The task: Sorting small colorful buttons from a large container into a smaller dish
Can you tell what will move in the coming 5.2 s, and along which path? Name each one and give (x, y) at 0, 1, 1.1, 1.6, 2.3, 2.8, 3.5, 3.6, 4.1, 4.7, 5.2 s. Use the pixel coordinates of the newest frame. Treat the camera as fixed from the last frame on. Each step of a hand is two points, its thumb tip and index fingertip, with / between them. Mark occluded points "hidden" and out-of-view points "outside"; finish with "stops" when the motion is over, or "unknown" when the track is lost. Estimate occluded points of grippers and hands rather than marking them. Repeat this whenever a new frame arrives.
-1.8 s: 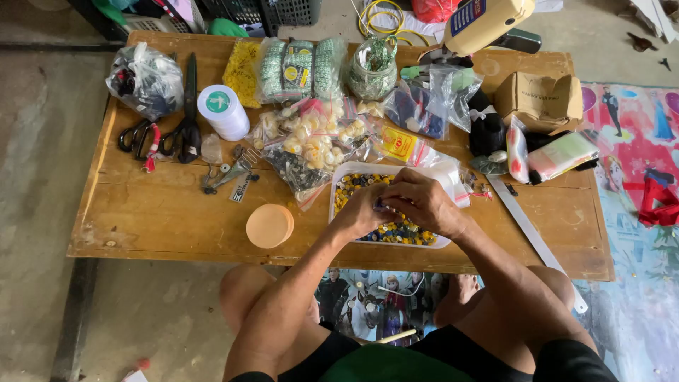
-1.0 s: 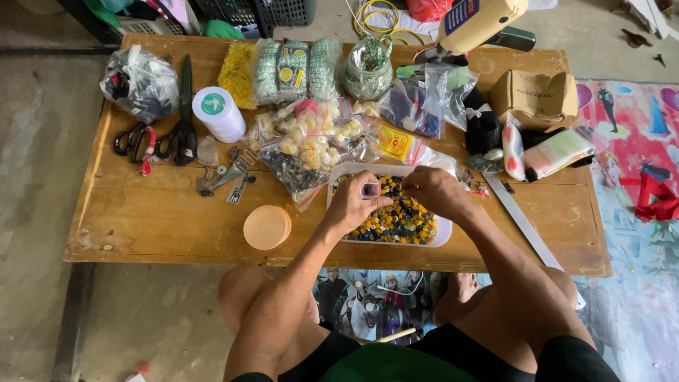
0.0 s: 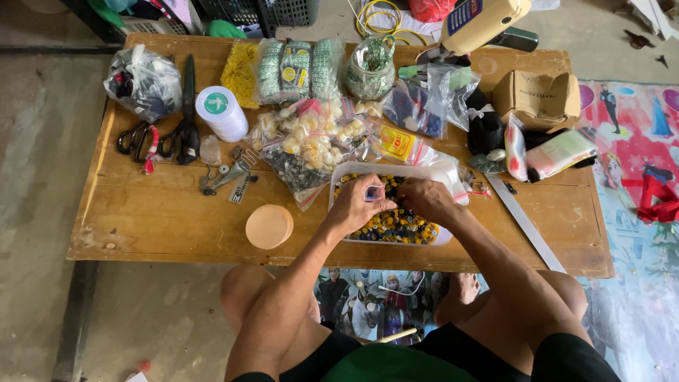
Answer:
small clear zip bag of blue buttons: (373, 194) (389, 204) (387, 201) (384, 199) (376, 193) (390, 205) (380, 197) stops
left hand: (396, 206)/(382, 200) (408, 217)/(396, 208) (407, 219)/(397, 207) (406, 213)/(397, 202) (400, 208)/(390, 195) (407, 217)/(398, 210) (402, 210)/(392, 200) stops
right hand: (399, 198)/(396, 196) (400, 196)/(391, 192) (409, 189)/(403, 186) (410, 213)/(404, 217) (425, 207)/(426, 210) (397, 200)/(392, 197) (419, 200)/(417, 200) (419, 202)/(420, 203) (420, 194)/(413, 196) (416, 194)/(409, 201) (434, 204)/(430, 211)

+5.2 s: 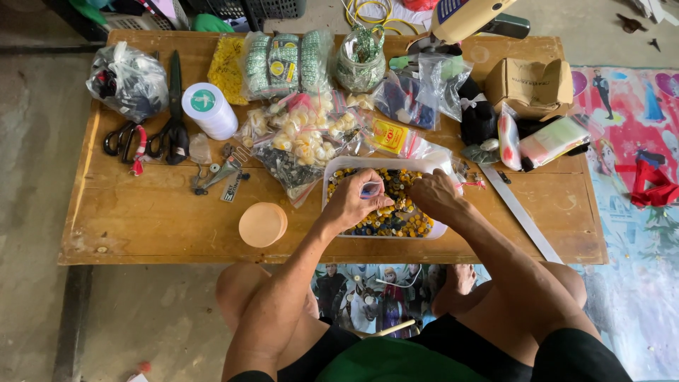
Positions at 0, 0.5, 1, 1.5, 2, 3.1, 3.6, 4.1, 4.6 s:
small clear zip bag of blue buttons: (370, 190) (370, 190) (377, 194) (365, 187) (354, 184) (347, 182) stops
left hand: (394, 203)/(383, 195) (394, 202)/(383, 194) (395, 210)/(384, 200) (385, 199)/(378, 190) (379, 195)/(369, 186) (374, 190)/(364, 183) (372, 193)/(361, 186) stops
right hand: (428, 196)/(425, 203) (426, 196)/(422, 205) (397, 190)/(392, 187) (400, 188)/(394, 185) (386, 200)/(374, 196) (374, 197)/(369, 194) (366, 196)/(370, 203) (357, 223)/(357, 218) (350, 215)/(354, 209)

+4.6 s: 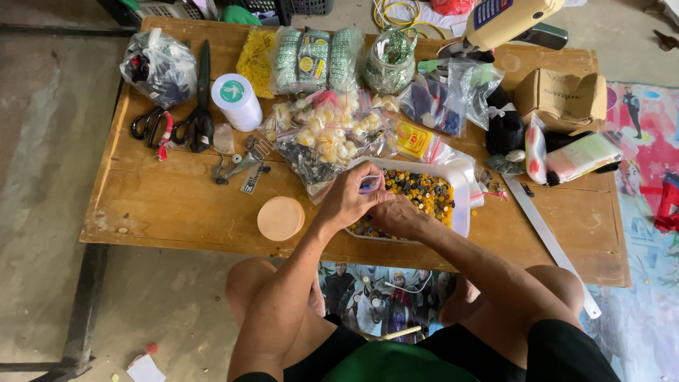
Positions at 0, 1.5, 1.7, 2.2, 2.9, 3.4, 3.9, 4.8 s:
small clear zip bag of blue buttons: (369, 185) (387, 195) (394, 200) (377, 184) (358, 183) (381, 191) (371, 184) (371, 187)
left hand: (396, 196)/(383, 189) (408, 210)/(397, 198) (413, 215)/(407, 203) (398, 197)/(389, 189) (383, 192)/(373, 185) (406, 206)/(394, 194) (394, 197)/(384, 187) (397, 199)/(386, 190)
right hand: (366, 216)/(369, 210) (417, 194)/(417, 187) (405, 200)/(400, 193) (404, 184)/(401, 176) (379, 202)/(380, 203) (401, 182)/(402, 183) (397, 203)/(395, 199) (394, 212)/(396, 211)

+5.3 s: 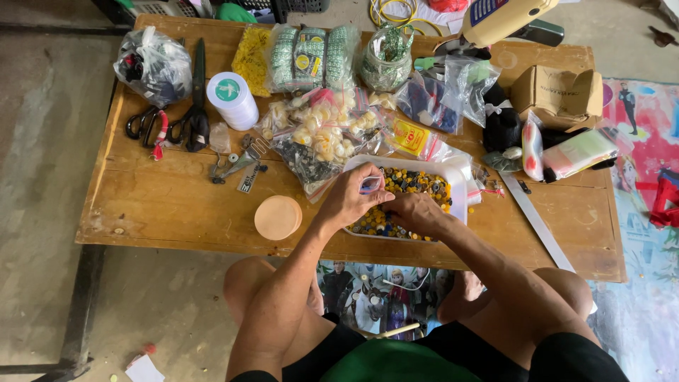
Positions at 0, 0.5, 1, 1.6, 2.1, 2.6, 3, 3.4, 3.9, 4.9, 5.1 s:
small clear zip bag of blue buttons: (369, 186) (372, 185) (370, 184) (390, 197) (392, 203) (371, 180) (370, 183) (377, 190) (377, 186) (385, 194) (387, 197)
left hand: (395, 197)/(384, 189) (396, 197)/(386, 190) (395, 196)/(384, 187) (409, 213)/(399, 202) (410, 214)/(402, 205) (390, 191)/(380, 183) (393, 196)/(382, 186) (395, 204)/(386, 193) (397, 197)/(387, 188) (403, 212)/(391, 200) (408, 212)/(396, 203)
right hand: (392, 217)/(388, 215) (392, 212)/(391, 213) (400, 199)/(393, 197) (412, 195)/(408, 187) (404, 202)/(393, 193) (422, 206)/(418, 204) (388, 207)/(391, 203) (400, 188)/(399, 183) (406, 192)/(400, 190) (403, 190)/(400, 184) (398, 189)/(392, 186)

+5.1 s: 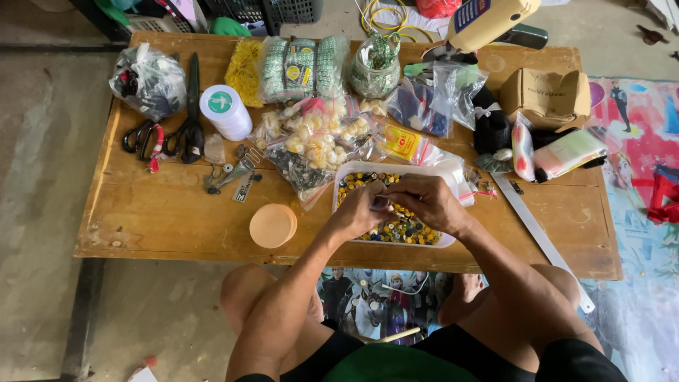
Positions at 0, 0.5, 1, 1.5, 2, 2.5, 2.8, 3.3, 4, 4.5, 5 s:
small clear zip bag of blue buttons: (379, 203) (352, 187) (352, 187) (367, 193) (359, 182) (347, 181) stops
left hand: (401, 217)/(389, 208) (377, 198)/(365, 190) (377, 198)/(365, 191) (391, 206)/(377, 193) (379, 194)/(370, 185) (372, 190)/(361, 183) stops
right hand: (389, 195)/(382, 192) (381, 200)/(372, 205) (358, 211)/(359, 207) (391, 190)/(391, 191) (388, 183)/(385, 182) (368, 215)/(366, 209) (399, 203)/(395, 202) (386, 212)/(382, 212) (382, 214)/(381, 216) (376, 218)/(377, 219) (376, 209)/(375, 208)

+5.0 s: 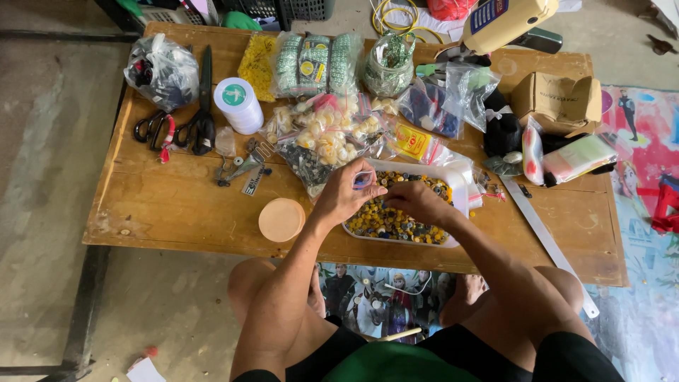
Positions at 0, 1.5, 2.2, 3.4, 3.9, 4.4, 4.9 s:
small clear zip bag of blue buttons: (363, 180) (361, 175) (356, 177) (380, 184) stops
left hand: (386, 192)/(376, 183) (386, 183)/(373, 176) (381, 185)/(370, 180) (403, 195)/(393, 187) stops
right hand: (385, 207)/(384, 206) (380, 196)/(379, 191) (377, 187)/(374, 185) (418, 204)/(407, 206) (420, 210)/(415, 215) (414, 203)/(406, 200) (405, 205)/(398, 204)

